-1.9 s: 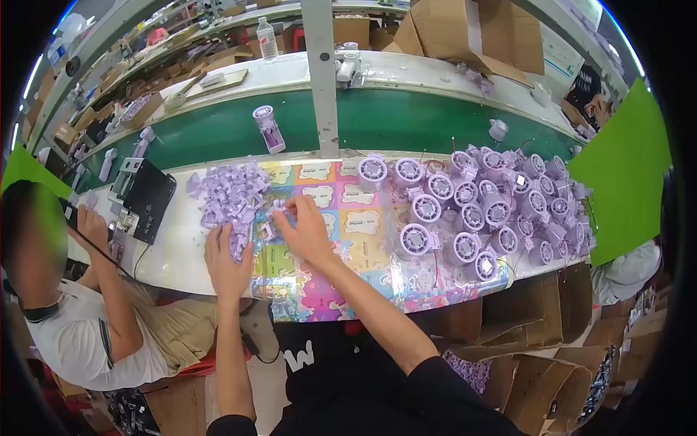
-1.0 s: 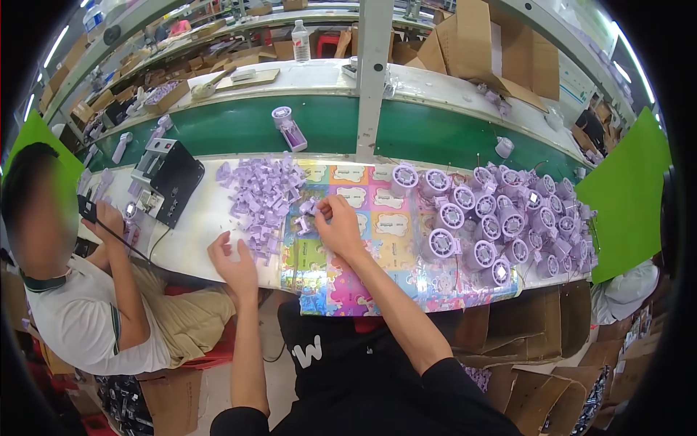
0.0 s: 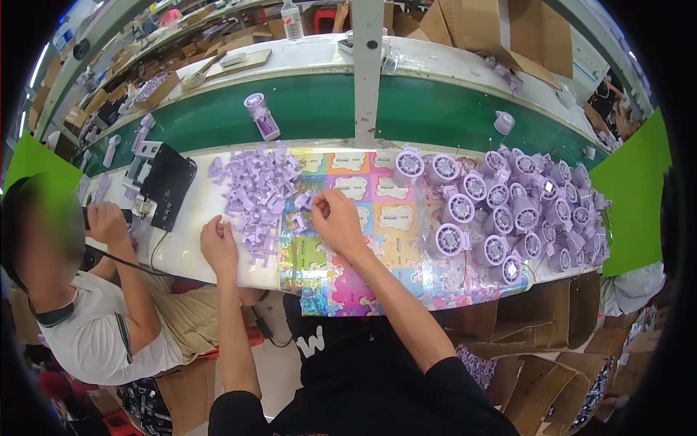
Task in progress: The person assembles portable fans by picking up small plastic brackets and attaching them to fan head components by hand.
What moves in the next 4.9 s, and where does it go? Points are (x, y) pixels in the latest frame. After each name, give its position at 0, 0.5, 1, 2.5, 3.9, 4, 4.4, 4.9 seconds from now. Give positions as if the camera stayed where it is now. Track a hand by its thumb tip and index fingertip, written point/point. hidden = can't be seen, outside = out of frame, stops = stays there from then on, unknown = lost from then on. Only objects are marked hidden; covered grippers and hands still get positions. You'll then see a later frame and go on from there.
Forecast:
purple fan head with wires: (503, 122) (503, 122) (503, 122) (503, 122) (448, 109) (445, 111) (444, 118) (389, 143)
small purple plastic bracket: (305, 201) (305, 204) (305, 204) (305, 204) hidden hidden hidden (365, 219)
left hand: (226, 224)/(223, 220) (226, 223)/(222, 223) (226, 222)/(224, 224) (193, 204)/(186, 206) (446, 117)/(461, 98) (445, 117)/(461, 101) (453, 121)/(449, 104) (376, 141)/(373, 124)
right hand: (315, 208)/(317, 205) (315, 217)/(317, 212) (310, 215)/(312, 211) (314, 215)/(315, 211) (320, 211)/(328, 188) (319, 216)/(325, 192) (334, 203)/(333, 184) (360, 220)/(367, 197)

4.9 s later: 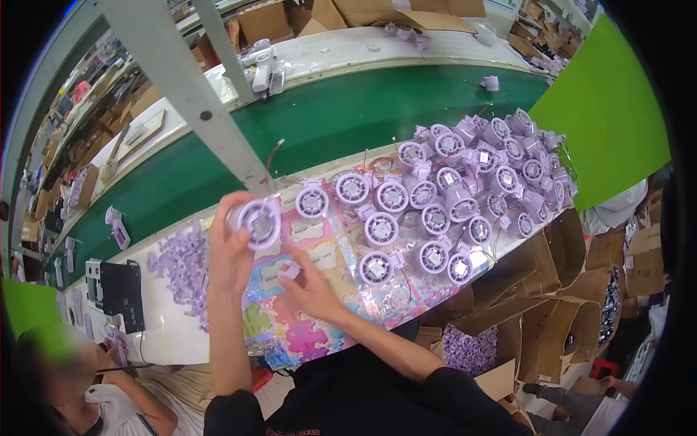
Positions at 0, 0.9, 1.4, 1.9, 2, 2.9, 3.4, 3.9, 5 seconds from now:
purple fan head with wires: (258, 223) (265, 314) (279, 328) (281, 330) (281, 329) (293, 335) (389, 195) stops
small purple plastic bracket: (291, 269) (298, 293) (307, 302) (306, 304) (305, 305) (309, 312) (417, 185) (417, 188) hidden
left hand: (245, 227)/(245, 196) (259, 305)/(268, 291) (280, 325)/(286, 301) (295, 313)/(295, 305) (294, 313)/(294, 306) (294, 317)/(297, 312) (289, 294)/(287, 291) (289, 294)/(286, 292) (174, 313)/(171, 311)
right hand: (281, 281)/(280, 254) (302, 312)/(289, 298) (308, 313)/(299, 297) (304, 318)/(296, 297) (301, 318)/(295, 296) (305, 323)/(300, 304) (422, 187)/(423, 178) (415, 190)/(421, 185) (258, 294)/(245, 277)

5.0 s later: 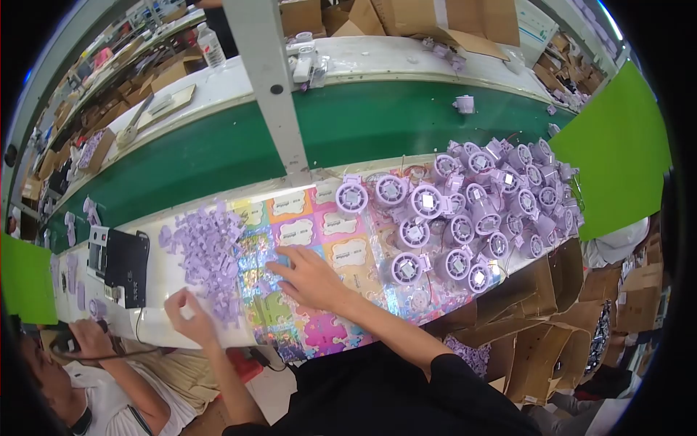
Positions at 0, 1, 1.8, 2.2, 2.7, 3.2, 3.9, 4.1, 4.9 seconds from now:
purple fan head with wires: (464, 105) (464, 105) (435, 103) (416, 109) (360, 99) (352, 106) (334, 174) (322, 237) (295, 291)
small purple plastic bracket: (272, 272) (330, 213) hidden hidden hidden hidden hidden hidden (357, 273)
left hand: (186, 293)/(183, 290) (177, 272)/(177, 271) (177, 274)/(178, 273) (177, 274)/(178, 273) (179, 273)/(179, 272) (177, 271)/(178, 271) (176, 271)/(175, 270) (215, 266)/(206, 254) (272, 273)/(283, 259)
right hand: (284, 282)/(274, 263) (336, 239)/(326, 221) (429, 103)/(447, 95) (413, 112)/(425, 103) (371, 111)/(376, 102) (353, 120)/(358, 87) (344, 203)/(332, 151) (334, 261)/(316, 207) (350, 286)/(343, 262)

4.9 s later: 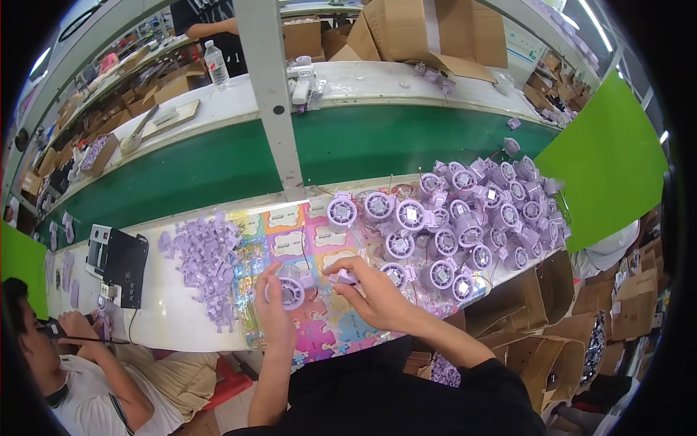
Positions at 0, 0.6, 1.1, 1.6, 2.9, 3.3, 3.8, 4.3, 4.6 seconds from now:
purple fan head with wires: (288, 292) (308, 294) (317, 303) (315, 315) (322, 279) (359, 259) (354, 246) stops
small purple plastic bracket: (345, 277) (332, 285) (331, 287) (328, 299) (342, 263) (374, 251) stops
left hand: (266, 276)/(277, 265) (297, 279)/(301, 270) (322, 295)/(320, 284) (318, 304)/(317, 301) (333, 259)/(334, 257) (367, 237)/(361, 237) (187, 258)/(187, 256) (170, 270)/(172, 273) (169, 270)/(171, 273)
right hand: (338, 288)/(332, 266) (335, 293)/(331, 265) (331, 295)/(331, 279) (328, 308)/(325, 294) (339, 309)/(340, 302) (346, 306)/(345, 297) (344, 308)/(343, 302) (306, 302)/(306, 294) (258, 302)/(247, 280)

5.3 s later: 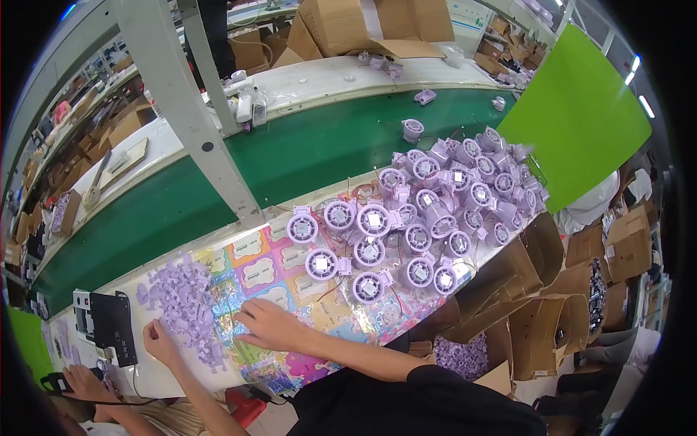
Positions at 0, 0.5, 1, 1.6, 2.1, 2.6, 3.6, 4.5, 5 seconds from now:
purple fan head with wires: (412, 130) (412, 130) (412, 130) (412, 130) (377, 136) (363, 139) (306, 327) (300, 338) (306, 342)
small purple plastic bracket: hidden hidden hidden hidden hidden hidden (316, 309) (317, 315) (317, 325)
left hand: (154, 320)/(157, 322) (154, 321)/(156, 322) (154, 320)/(156, 323) (154, 320)/(157, 323) (155, 321)/(158, 323) (156, 321)/(159, 325) (298, 318)/(282, 302) (310, 336)/(306, 315) (305, 337)/(304, 317)
right hand: (242, 339)/(239, 319) (243, 339)/(241, 319) (244, 339)/(242, 320) (256, 364)/(248, 342) (354, 149)/(359, 138) (359, 153)/(368, 134) (318, 339)/(308, 309) (330, 327)/(310, 302) (329, 330)/(311, 318)

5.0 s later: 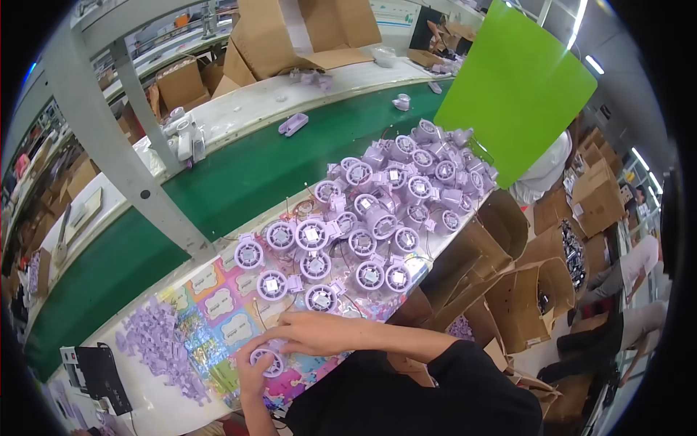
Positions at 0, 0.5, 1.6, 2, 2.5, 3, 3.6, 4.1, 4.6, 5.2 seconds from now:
purple fan head with wires: (267, 361) (279, 361) (280, 366) (279, 365) (278, 364) (258, 321) (286, 273) stops
small purple plastic bracket: (277, 343) (276, 338) (280, 345) (278, 342) (278, 343) (255, 298) hidden hidden hidden hidden
purple fan handle shell: (293, 124) (293, 124) (293, 124) (293, 124) (293, 124) (293, 124) (293, 124) (293, 124) (236, 137) (208, 284)
left hand: (272, 357)/(268, 338) (267, 346)/(269, 341) (271, 352)/(271, 351) (269, 347)/(269, 344) (267, 348)/(266, 343) (244, 303)/(241, 298) (277, 232)/(272, 231) (236, 178)/(227, 161) (225, 173)/(222, 160) (222, 314)/(205, 302)
right hand: (290, 346)/(269, 338) (279, 345)/(271, 328) (283, 351)/(277, 339) (284, 349)/(284, 337) (284, 353)/(293, 343) (287, 343)/(288, 332) (288, 340)/(290, 336) (290, 337)/(290, 332) (290, 341)/(292, 336) (293, 345)/(294, 343)

